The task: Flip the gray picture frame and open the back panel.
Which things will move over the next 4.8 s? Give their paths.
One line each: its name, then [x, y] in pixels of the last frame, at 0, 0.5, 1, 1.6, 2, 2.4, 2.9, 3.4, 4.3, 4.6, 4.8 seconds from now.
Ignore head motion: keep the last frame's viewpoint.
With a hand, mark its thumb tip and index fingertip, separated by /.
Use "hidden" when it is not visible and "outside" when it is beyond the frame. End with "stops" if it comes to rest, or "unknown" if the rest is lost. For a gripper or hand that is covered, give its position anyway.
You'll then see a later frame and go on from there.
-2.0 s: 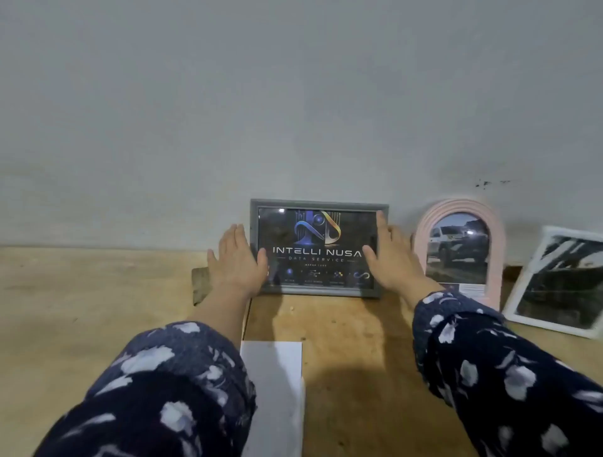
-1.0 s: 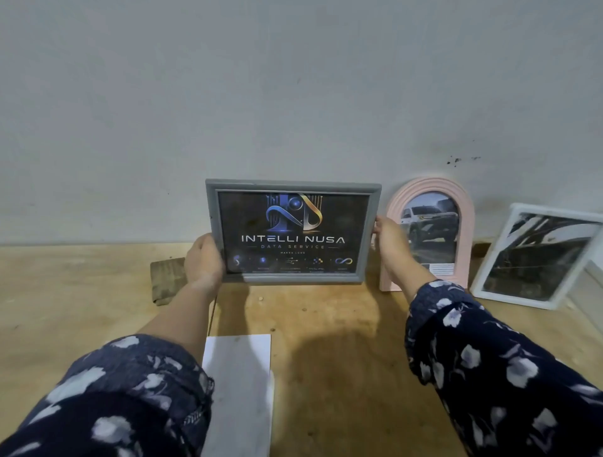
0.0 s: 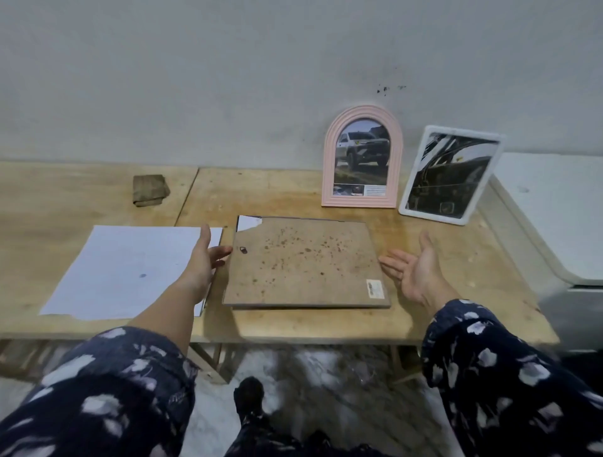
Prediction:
left hand: [206, 224]/[238, 251] [233, 260]/[234, 253] [225, 264]/[233, 256] [229, 266]/[234, 250] [232, 257]/[236, 246] [252, 267]/[238, 255] [246, 266]/[235, 252] stops
right hand: [420, 228]/[384, 252] [370, 252]/[369, 255] [272, 249]/[260, 236] [249, 239]/[238, 238] [256, 239]/[240, 236] [255, 235]/[239, 235] [260, 240]/[237, 236] [304, 236]/[294, 224] [302, 232]/[290, 222] [327, 236]/[318, 219] [331, 243]/[330, 226]

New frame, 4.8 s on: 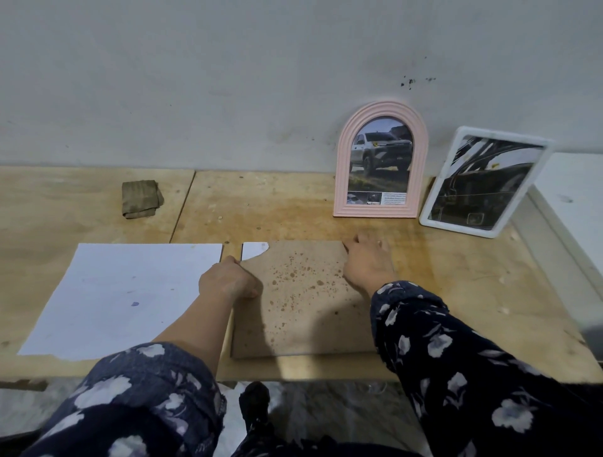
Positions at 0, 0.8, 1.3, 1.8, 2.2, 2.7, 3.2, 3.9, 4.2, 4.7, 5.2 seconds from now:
brown speckled backing board: [317, 296] [317, 296] [317, 296] [318, 295] [315, 297] [317, 296] [318, 294] [320, 296] [318, 296] [320, 292] [329, 286]
left hand: [253, 289]/[235, 268] [252, 291]/[238, 268] [253, 292]/[240, 269] [263, 285]/[239, 265] [291, 269]/[264, 248] [292, 272]/[262, 248] [290, 267]/[264, 245] [291, 263]/[264, 242] [290, 264]/[263, 244] [290, 265]/[263, 244] [266, 266]/[242, 262]
right hand: [348, 263]/[346, 242] [355, 266]/[350, 240] [344, 269]/[325, 237] [332, 269]/[328, 241] [327, 272]/[329, 243] [372, 261]/[363, 243] [384, 263]/[367, 232] [404, 272]/[396, 252] [409, 278]/[391, 255] [396, 272]/[386, 258] [405, 262]/[406, 247]

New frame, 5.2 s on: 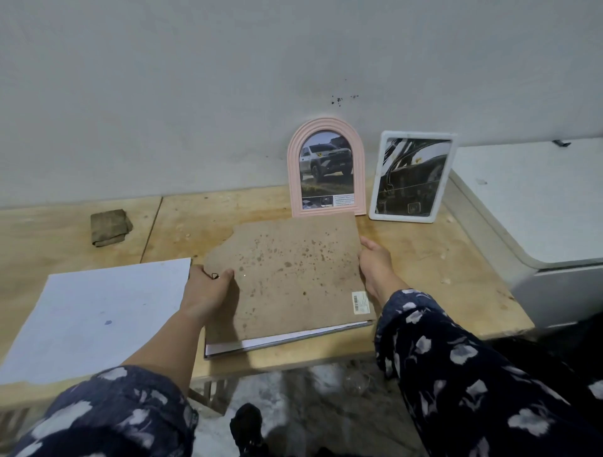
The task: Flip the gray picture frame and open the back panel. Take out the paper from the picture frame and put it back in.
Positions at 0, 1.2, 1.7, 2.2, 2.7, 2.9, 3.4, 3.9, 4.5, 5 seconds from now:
brown speckled backing board: [286, 277] [445, 299] [439, 295] [443, 284] stops
paper with dark logo print and white back: [285, 337] [285, 337] [285, 337] [285, 337] [285, 337] [282, 292] [291, 279] [237, 269] [39, 312] outside
left hand: [229, 268]/[208, 270] [412, 272]/[393, 243] [406, 286]/[400, 254] [323, 266]/[311, 251] [242, 290]/[223, 274] [243, 290]/[223, 272] [246, 279]/[228, 255] [158, 304]/[160, 289] outside outside
right hand: [353, 248]/[354, 237] [521, 359]/[517, 344] [516, 348]/[527, 341] [413, 304]/[406, 282] [327, 285]/[347, 262] [326, 286]/[346, 265] [340, 261]/[343, 256] [287, 250]/[290, 237] [127, 280]/[114, 262] [25, 299]/[14, 292]

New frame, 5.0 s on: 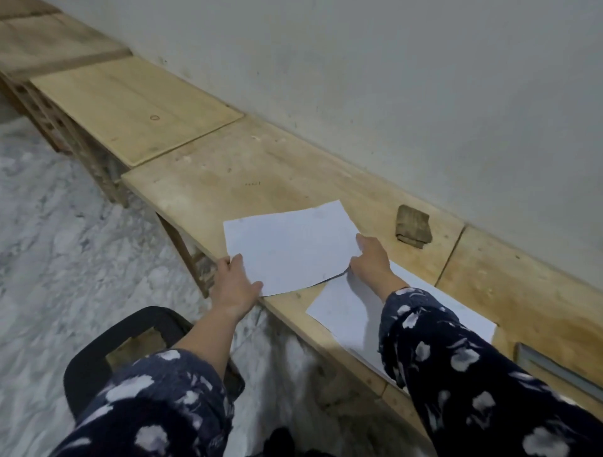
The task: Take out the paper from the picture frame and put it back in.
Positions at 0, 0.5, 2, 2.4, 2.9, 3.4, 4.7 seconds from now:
paper with dark logo print and white back: [292, 248] [291, 227] stops
white paper with blue logo print: [391, 320] [391, 320] [440, 312] [567, 394] outside outside outside
left hand: [260, 280]/[240, 257] [261, 271]/[247, 256] [372, 271]/[378, 265] [477, 351]/[473, 330] outside/[548, 406] outside/[552, 427] outside
right hand: [356, 261]/[349, 247] [362, 258]/[360, 238] [531, 346]/[552, 334] outside outside outside outside

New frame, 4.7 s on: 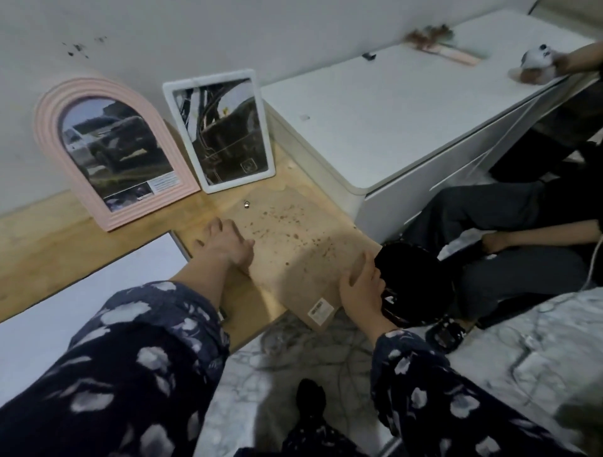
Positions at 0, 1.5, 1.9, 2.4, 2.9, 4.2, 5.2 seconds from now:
brown speckled backing board: [297, 250] [115, 288] [121, 299] [126, 304] [131, 313] [133, 326] [128, 330]
left hand: [251, 238]/[229, 220] [8, 422]/outside [34, 441]/outside [42, 436]/outside [51, 440]/outside [55, 368]/[73, 292] [103, 361]/[78, 281]
right hand: [345, 271]/[368, 251] [205, 305]/[181, 245] [208, 302]/[183, 253] [216, 299]/[191, 272] [205, 297]/[206, 287] [197, 314]/[179, 269] [143, 318]/[108, 266]

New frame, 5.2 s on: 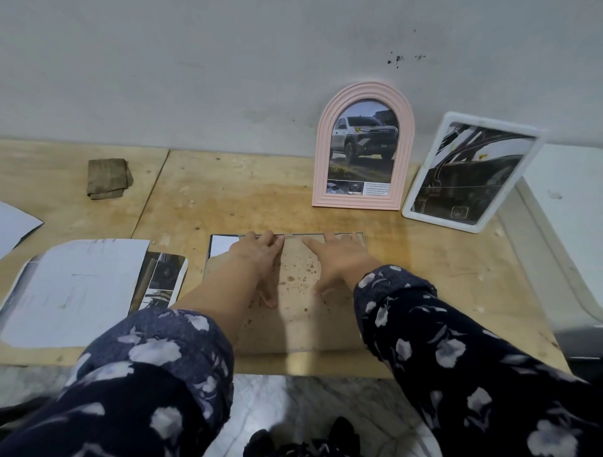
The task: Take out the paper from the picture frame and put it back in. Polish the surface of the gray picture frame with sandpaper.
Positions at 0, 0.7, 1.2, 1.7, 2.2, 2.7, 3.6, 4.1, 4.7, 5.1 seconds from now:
gray picture frame: [286, 291] [286, 291] [286, 291] [286, 291] [286, 291] [286, 291] [290, 283] [285, 248] [279, 277] [275, 279]
brown speckled backing board: [286, 290] [287, 290] [288, 290] [291, 287] [291, 287] [291, 287] [291, 272] hidden hidden hidden
white paper with blue logo print: [222, 244] [222, 244] [222, 244] [222, 244] [222, 244] [222, 244] [216, 254] [286, 247] [279, 277] [275, 278]
left hand: [273, 308]/[281, 233] [274, 304]/[282, 232] [274, 300]/[282, 229] [257, 299]/[234, 270] [226, 339]/[218, 281] [224, 336]/[214, 275] [167, 272]/[201, 284] [174, 221]/[212, 234] [205, 241]/[209, 252] [150, 268]/[141, 253]
right hand: [314, 294]/[306, 235] [307, 277]/[296, 231] [308, 279]/[294, 231] [307, 301]/[292, 265] [269, 317]/[240, 271] [261, 322]/[236, 267] [418, 264]/[383, 281] [423, 214]/[391, 220] [361, 235]/[361, 249] [262, 255]/[265, 234]

